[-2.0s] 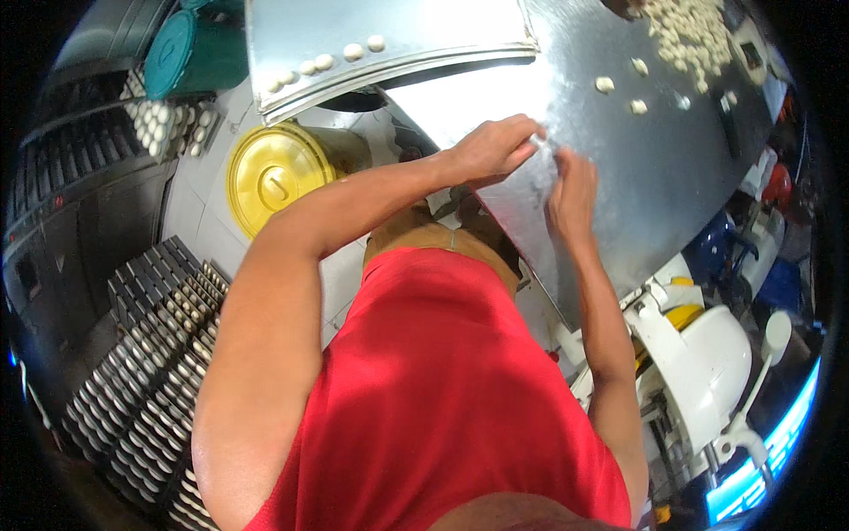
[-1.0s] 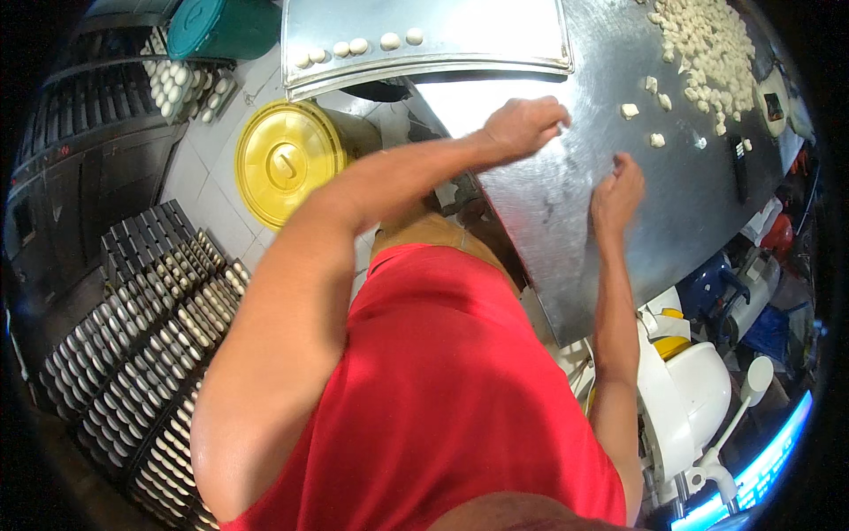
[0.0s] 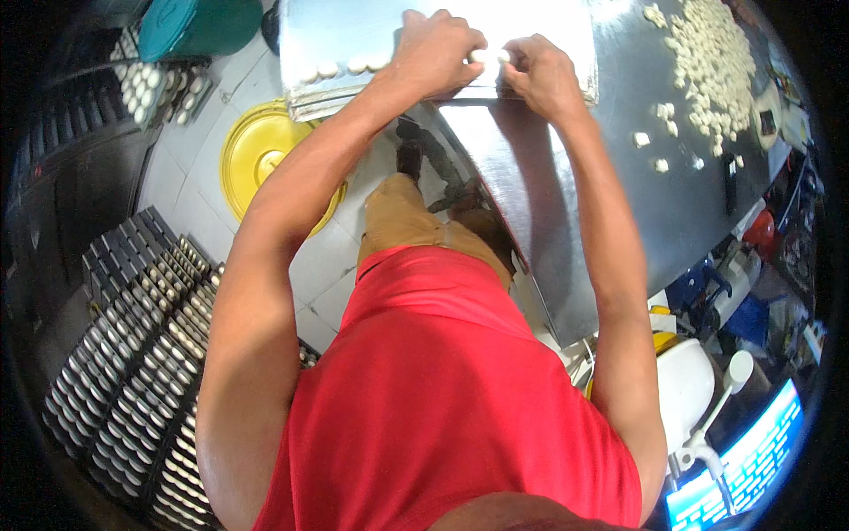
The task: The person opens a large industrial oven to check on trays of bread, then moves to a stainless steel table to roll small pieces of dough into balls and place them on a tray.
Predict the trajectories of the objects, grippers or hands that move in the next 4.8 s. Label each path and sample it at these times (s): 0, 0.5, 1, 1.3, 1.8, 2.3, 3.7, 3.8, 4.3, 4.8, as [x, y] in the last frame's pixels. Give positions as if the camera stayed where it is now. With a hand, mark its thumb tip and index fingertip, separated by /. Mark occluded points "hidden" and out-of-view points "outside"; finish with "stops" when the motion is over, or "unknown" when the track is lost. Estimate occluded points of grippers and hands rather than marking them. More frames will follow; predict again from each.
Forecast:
small dough ball: [642, 138] hidden hidden hidden hidden hidden [536, 60] [540, 60] stops
small dough ball: [662, 165] [653, 163] hidden hidden hidden hidden [569, 67] stops
small dough ball: hidden hidden hidden hidden hidden hidden hidden [646, 79] [637, 87] [579, 164]
left hand: [478, 65]/[476, 43] [633, 149]/[645, 136] [600, 166]/[605, 155] [586, 164]/[597, 151] [600, 168]/[611, 156] [587, 186]/[598, 178] [534, 66]/[532, 44] [537, 66]/[534, 46] [552, 103]/[558, 75] [574, 188]/[581, 156]
right hand: [503, 65]/[507, 45] [648, 161]/[652, 151] [623, 188]/[629, 174] [625, 219]/[631, 199] [623, 193]/[626, 175] [595, 207]/[596, 189] [563, 70]/[566, 52] [562, 72]/[564, 55] [627, 84]/[633, 65] [648, 121]/[649, 109]

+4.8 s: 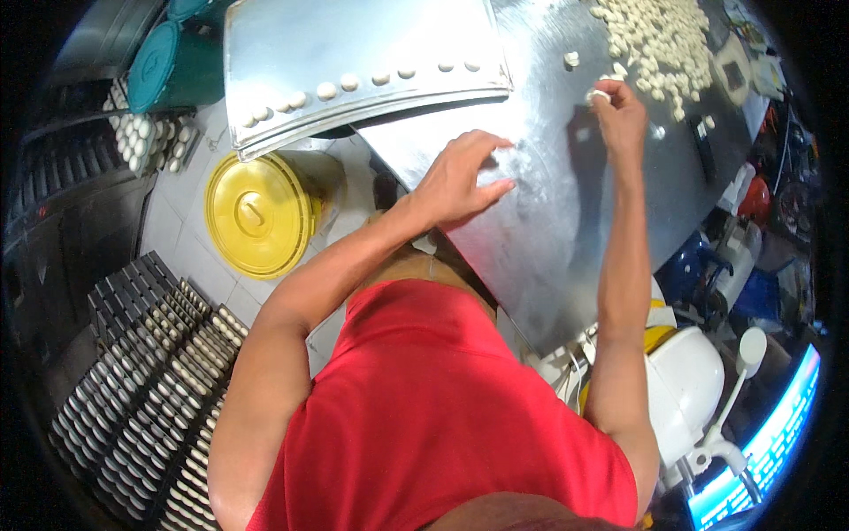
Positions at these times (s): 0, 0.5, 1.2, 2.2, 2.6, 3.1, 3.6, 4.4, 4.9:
small dough ball: [500, 157] [460, 160] hidden hidden hidden hidden hidden [448, 43] [444, 43]
small dough ball: [600, 97] [582, 229] hidden hidden hidden hidden [570, 194] [468, 40] [465, 40]
left hand: [509, 184]/[510, 150] [483, 162]/[469, 150] [481, 177]/[483, 164] [491, 131]/[499, 121] [500, 136]/[506, 132] [502, 168]/[510, 166] [485, 174]/[498, 158] [452, 46]/[454, 28] [437, 53]/[434, 32]
right hand: [590, 101]/[589, 88] [578, 206]/[584, 196] [541, 234]/[532, 211] [566, 174]/[566, 151] [564, 170]/[566, 149] [543, 185]/[539, 163] [565, 195]/[567, 180] [472, 44]/[477, 36] [566, 69]/[563, 51]

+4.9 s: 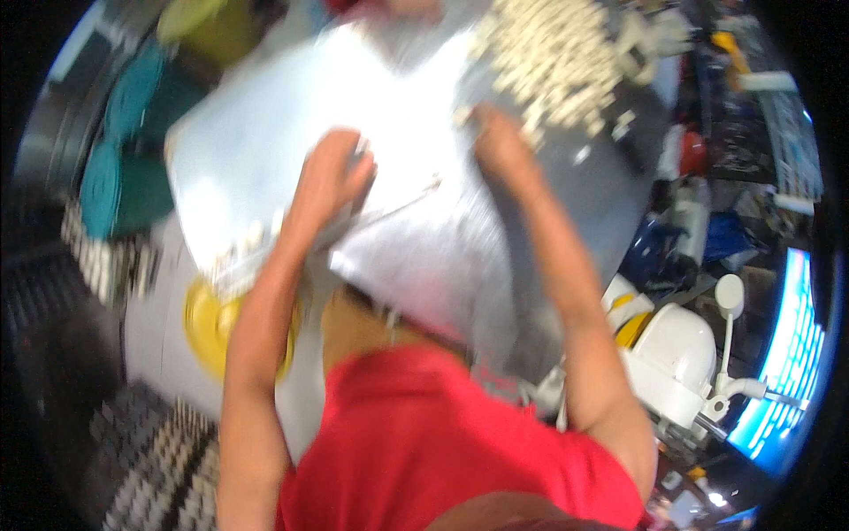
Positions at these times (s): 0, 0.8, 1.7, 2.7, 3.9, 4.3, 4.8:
small dough ball: hidden hidden hidden hidden [442, 252] [353, 138] [363, 126]
small dough ball: hidden [520, 270] hidden hidden [513, 253] [401, 139] [373, 122]
left hand: [368, 163]/[360, 143] [426, 238]/[426, 233] [464, 233]/[470, 215] [442, 254]/[449, 243] [443, 257]/[450, 237] [367, 144]/[359, 120] [371, 128]/[365, 112]
right hand: [483, 132]/[476, 113] [503, 257]/[510, 244] [496, 225]/[491, 208] [498, 257]/[489, 243] [514, 250]/[511, 240] [411, 142]/[413, 124] [383, 121]/[381, 106]

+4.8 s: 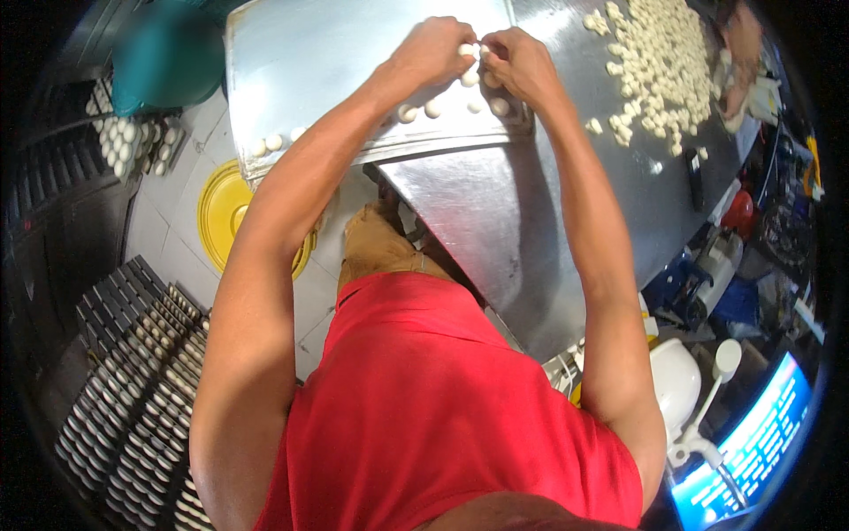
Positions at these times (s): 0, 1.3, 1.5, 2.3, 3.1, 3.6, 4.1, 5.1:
small dough ball: hidden hidden hidden hidden hidden hidden [546, 195] [411, 81]
small dough ball: hidden hidden hidden hidden hidden hidden [573, 216] [426, 80]
left hand: [471, 56]/[467, 37] [553, 192]/[562, 182] [530, 191]/[539, 180] [521, 194]/[532, 182] [514, 199]/[524, 195] [533, 189]/[539, 185] [546, 190]/[554, 179] [414, 88]/[413, 71]
right hand: [487, 53]/[487, 38] [551, 219]/[557, 207] [561, 252]/[566, 234] [559, 240]/[557, 221] [564, 240]/[563, 228] [574, 216]/[575, 202] [571, 220]/[575, 205] [440, 84]/[443, 70]

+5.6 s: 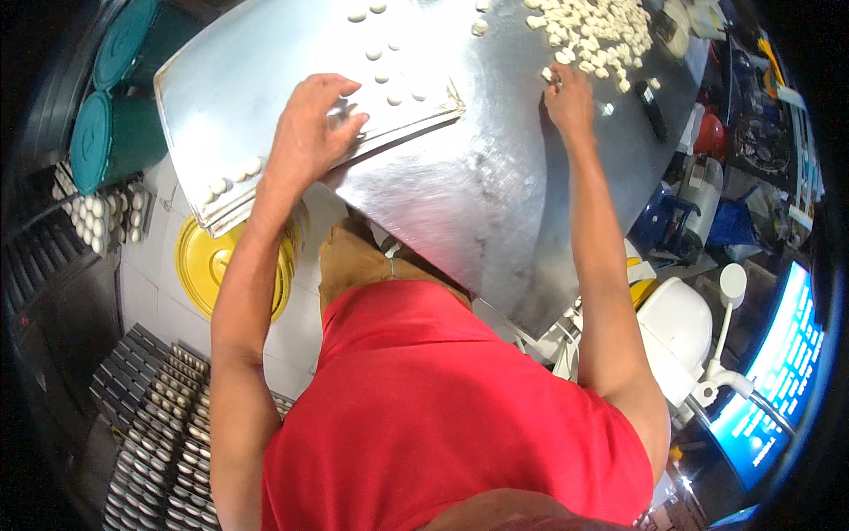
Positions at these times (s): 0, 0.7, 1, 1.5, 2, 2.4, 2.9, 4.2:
small dough ball: hidden hidden hidden hidden hidden hidden [472, 146] [316, 71]
left hand: [359, 118]/[354, 87] [447, 174]/[443, 160] [443, 183]/[452, 167] [443, 171]/[449, 152] [465, 158]/[470, 141] [461, 154]/[468, 140] [466, 156]/[471, 148] [329, 68]/[323, 55]
right hand: [551, 87]/[554, 72] [518, 188]/[519, 172] [496, 206]/[489, 187] [510, 196]/[501, 172] [520, 164]/[514, 142] [523, 164]/[517, 145] [511, 166]/[505, 148] [349, 70]/[348, 52]

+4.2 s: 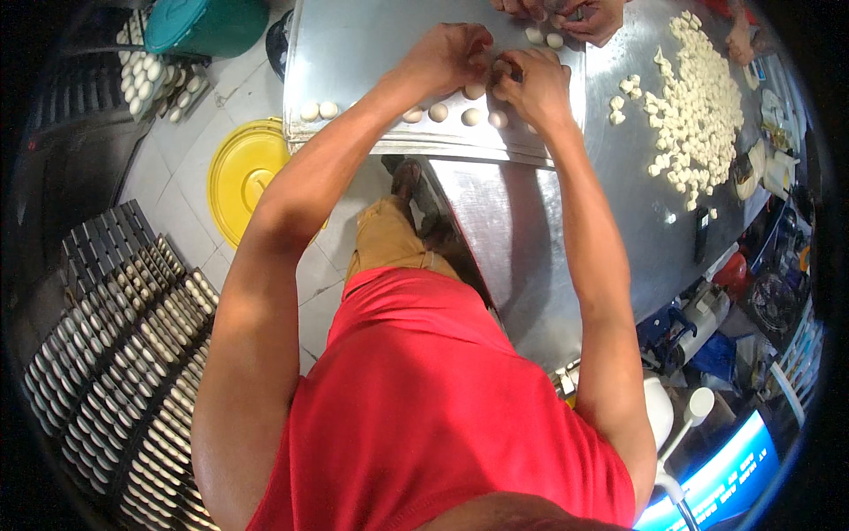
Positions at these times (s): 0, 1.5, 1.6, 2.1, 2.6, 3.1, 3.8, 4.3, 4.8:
small dough ball: hidden hidden hidden hidden hidden hidden [541, 231] [410, 89] [420, 87]
small dough ball: hidden hidden hidden hidden hidden hidden [585, 263] [499, 141] [437, 84]
left hand: [486, 63]/[484, 47] [533, 222]/[547, 216] [546, 205]/[557, 197] [560, 211]/[570, 202] [547, 221]/[560, 214] [526, 225]/[533, 223] [537, 223]/[554, 216] [419, 102]/[419, 77] [420, 91]/[422, 71]
right hand: [500, 74]/[504, 58] [560, 264]/[567, 247] [580, 259]/[590, 239] [579, 231]/[587, 213] [561, 237]/[566, 219] [560, 255]/[562, 239] [579, 252]/[586, 235] [485, 136]/[490, 114] [445, 93]/[447, 74]

